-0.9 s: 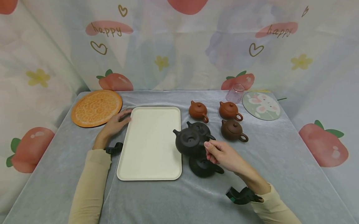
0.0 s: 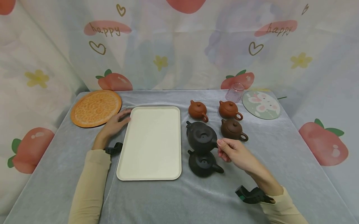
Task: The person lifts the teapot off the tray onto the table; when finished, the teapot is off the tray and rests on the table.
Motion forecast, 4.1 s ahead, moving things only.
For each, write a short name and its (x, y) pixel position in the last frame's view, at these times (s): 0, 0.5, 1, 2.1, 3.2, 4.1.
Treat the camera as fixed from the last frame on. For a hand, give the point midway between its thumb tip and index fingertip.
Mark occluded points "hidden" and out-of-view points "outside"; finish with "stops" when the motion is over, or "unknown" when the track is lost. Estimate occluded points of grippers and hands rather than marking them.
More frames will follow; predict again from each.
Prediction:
black clay teapot: (203, 138) (210, 139) (216, 141) (225, 145) (232, 150) (237, 155)
right hand: (219, 149) (227, 150) (234, 152) (243, 157) (251, 163) (256, 167)

